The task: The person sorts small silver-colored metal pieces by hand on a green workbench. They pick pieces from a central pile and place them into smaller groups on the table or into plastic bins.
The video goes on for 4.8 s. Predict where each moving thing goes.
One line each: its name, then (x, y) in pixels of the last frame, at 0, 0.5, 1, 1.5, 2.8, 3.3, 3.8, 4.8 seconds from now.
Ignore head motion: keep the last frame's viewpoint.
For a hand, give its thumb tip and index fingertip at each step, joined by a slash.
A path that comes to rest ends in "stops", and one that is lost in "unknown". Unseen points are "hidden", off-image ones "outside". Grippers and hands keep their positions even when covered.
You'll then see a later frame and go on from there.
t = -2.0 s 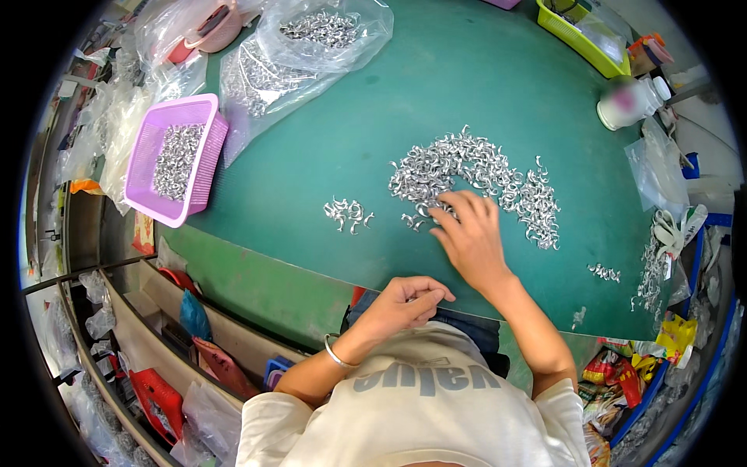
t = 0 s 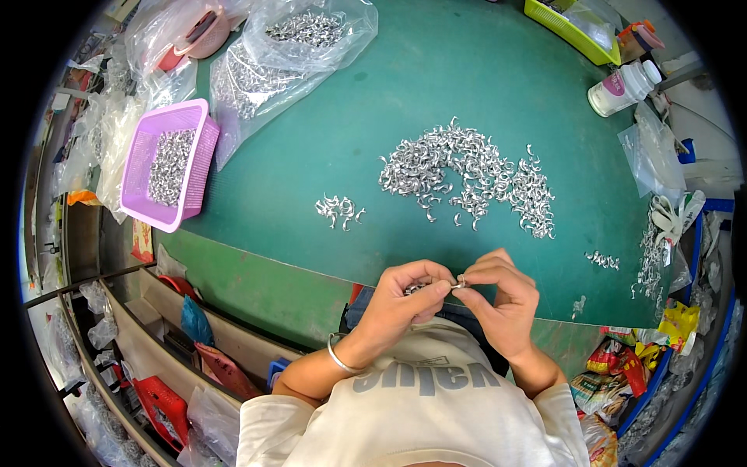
handful of silver metal pieces: (414, 288) (418, 283) (419, 277) (421, 260) (399, 291) (410, 286) (417, 292) (406, 280)
small curved silver piece: (456, 219) (459, 217) (461, 221) (453, 259) (445, 291) (449, 285) hidden hidden
small curved silver piece: (430, 217) (430, 217) (430, 217) (430, 217) (430, 217) (430, 217) (432, 216) (448, 276)
left hand: (443, 283)/(450, 285) (426, 267)/(436, 263) (432, 245)/(442, 242) (448, 260)/(452, 250) (434, 289)/(435, 281) (432, 281)/(438, 288) (427, 266)/(439, 282) (432, 272)/(441, 280)
right hand: (456, 290)/(464, 279) (459, 230)/(467, 220) (465, 228)/(468, 221) (459, 265)/(463, 252) (450, 288)/(454, 281) (447, 288)/(456, 277) (437, 226)/(441, 219) (449, 279)/(449, 267)

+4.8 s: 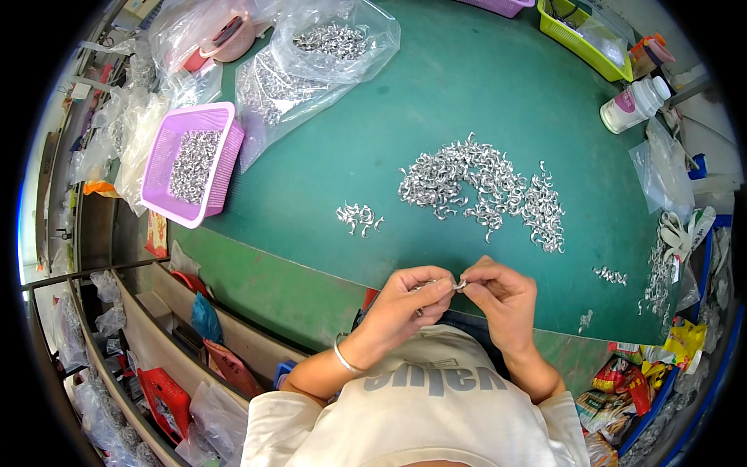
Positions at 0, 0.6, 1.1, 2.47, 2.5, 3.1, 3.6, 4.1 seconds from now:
handful of silver metal pieces: (420, 287) (424, 306) (424, 304) (423, 294) (423, 294) (404, 276) (422, 283) (428, 285)
small curved silver piece: (460, 285) (456, 283) (444, 290) hidden hidden hidden hidden hidden
small curved silver piece: hidden hidden hidden hidden hidden (454, 237) (457, 278) (457, 284)
left hand: (445, 280)/(453, 289) (442, 277)/(460, 284) (439, 283)/(463, 287) (437, 266)/(449, 270) (436, 265)/(447, 269) (433, 260)/(441, 258) (448, 280)/(448, 274) (448, 286)/(455, 281)
right hand: (461, 288)/(461, 277) (459, 289)/(459, 276) (454, 295)/(451, 282) (454, 229)/(456, 220) (455, 231)/(458, 222) (459, 247)/(461, 240) (459, 284)/(465, 270) (457, 295)/(462, 283)

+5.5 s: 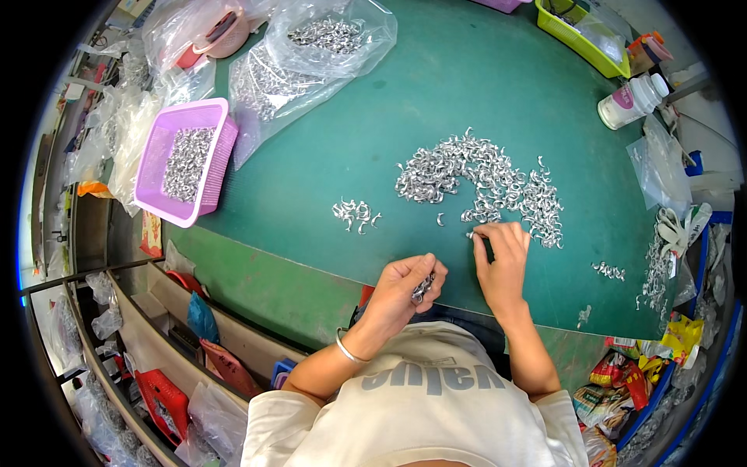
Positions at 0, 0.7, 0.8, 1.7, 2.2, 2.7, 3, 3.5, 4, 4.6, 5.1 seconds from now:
handful of silver metal pieces: (421, 288) (419, 279) (420, 280) (420, 286) (422, 287) (427, 296) (423, 277) (421, 286) (419, 286) (433, 303) (396, 199)
small curved silver piece: (470, 235) (460, 273) (459, 280) (457, 284) (456, 284) hidden hidden hidden hidden hidden hidden
small curved silver piece: hidden (473, 236) (473, 236) (473, 236) (473, 236) (474, 235) (469, 263) (461, 280) (459, 286) (458, 282) hidden
left hand: (429, 255)/(444, 271) (449, 277)/(451, 260) (448, 279)/(451, 264) (448, 288)/(452, 276) (451, 288)/(453, 280) (438, 269)/(447, 285) (453, 277)/(456, 266) (454, 288)/(453, 277) (451, 289)/(450, 285) (449, 277)/(455, 285) (394, 168)/(406, 169)
right hand: (478, 238)/(480, 231) (465, 278)/(464, 270) (465, 281)/(465, 272) (458, 295)/(464, 282) (458, 296)/(465, 285) (484, 241)/(484, 231) (474, 266)/(474, 259) (466, 282)/(465, 275) (463, 286)/(463, 280) (461, 285)/(468, 278) (485, 269)/(485, 266)

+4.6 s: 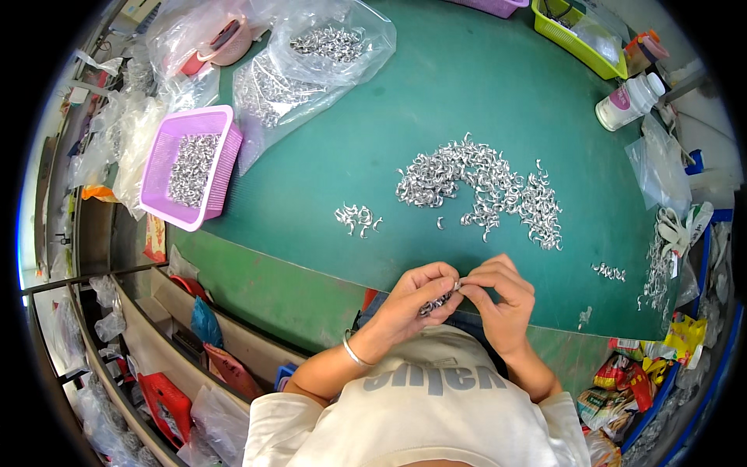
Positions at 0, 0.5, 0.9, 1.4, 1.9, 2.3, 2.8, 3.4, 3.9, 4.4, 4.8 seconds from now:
handful of silver metal pieces: (433, 305) (397, 204) (313, 40) hidden hidden hidden hidden hidden hidden hidden hidden
large pile of silver metal pieces: (477, 179) (477, 179) (477, 179) (477, 179) (485, 183) (510, 195) (507, 188) (510, 194) stops
small curved silver piece: hidden hidden hidden hidden (564, 235) (564, 235) (558, 246) (531, 301) (533, 304) (535, 297) (510, 278)
left hand: (449, 279)/(455, 287) (395, 173)/(407, 174) (308, 30)/(312, 27) (327, 31)/(323, 17) (450, 219)/(451, 174) (489, 210)/(504, 187) (481, 258)/(504, 247) (516, 301)/(518, 300) (517, 302)/(522, 302) (510, 307)/(514, 299) (479, 283)/(483, 276)
right hand: (461, 287)/(467, 280) (485, 271)/(484, 268) (510, 268)/(508, 265) (536, 255)/(550, 241) (481, 268)/(495, 234) (546, 259)/(549, 252) (554, 251)/(557, 249) (521, 304)/(520, 295) (525, 306)/(524, 301) (544, 254)/(551, 247) (540, 267)/(540, 261)

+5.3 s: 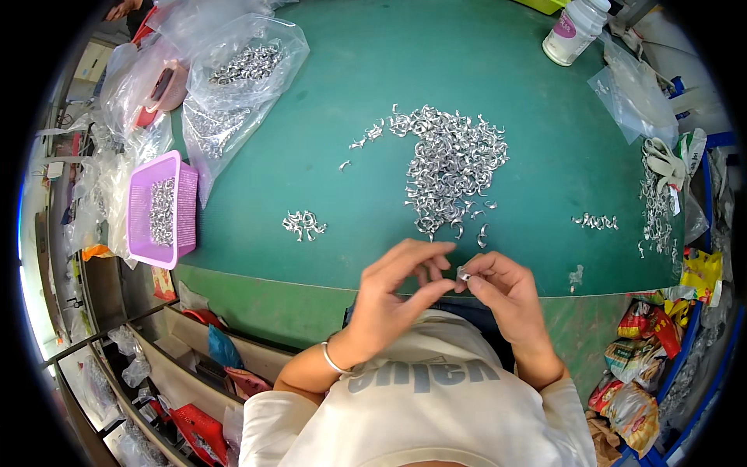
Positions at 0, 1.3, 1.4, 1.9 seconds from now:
small curved silver piece: (465, 277) (473, 264) (474, 268) hidden
left hand: (441, 280)/(443, 248) (465, 267)/(469, 256) (463, 272)/(465, 267) (448, 256)/(456, 252)
right hand: (472, 279)/(464, 274) (479, 271)/(485, 262) (478, 275)/(482, 265) (488, 244)/(493, 235)

